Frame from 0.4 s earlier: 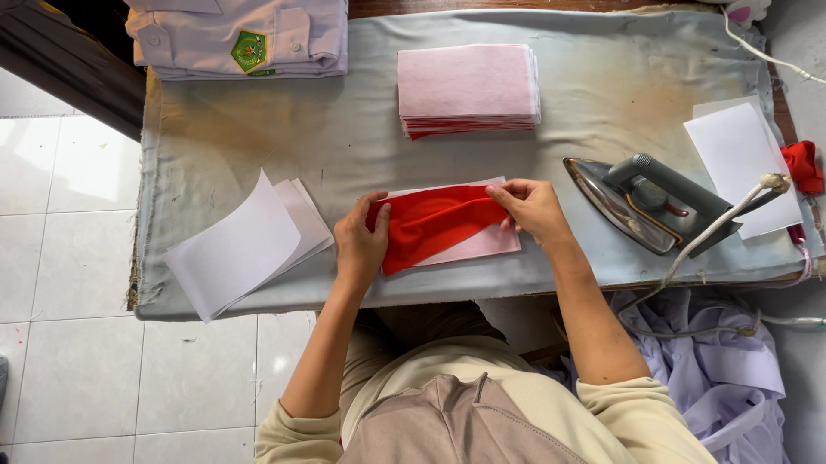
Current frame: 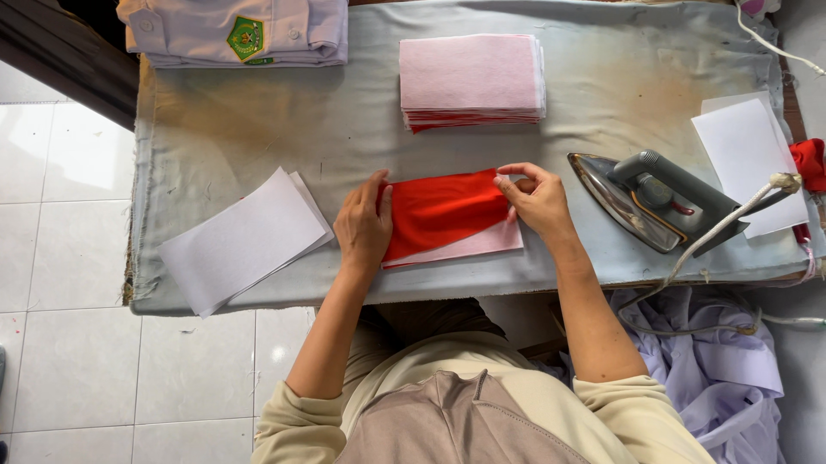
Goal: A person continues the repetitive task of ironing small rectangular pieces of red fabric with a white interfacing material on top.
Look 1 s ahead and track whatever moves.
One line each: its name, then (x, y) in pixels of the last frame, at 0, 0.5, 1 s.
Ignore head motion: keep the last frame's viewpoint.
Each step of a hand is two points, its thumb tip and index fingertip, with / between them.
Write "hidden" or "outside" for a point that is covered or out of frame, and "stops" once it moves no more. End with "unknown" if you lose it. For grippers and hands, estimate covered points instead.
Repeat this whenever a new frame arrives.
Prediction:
left hand: (387, 187)/(385, 172) (380, 240)/(358, 211) (384, 246)/(372, 213)
right hand: (499, 181)/(500, 171) (502, 216)/(515, 184) (507, 227)/(518, 192)

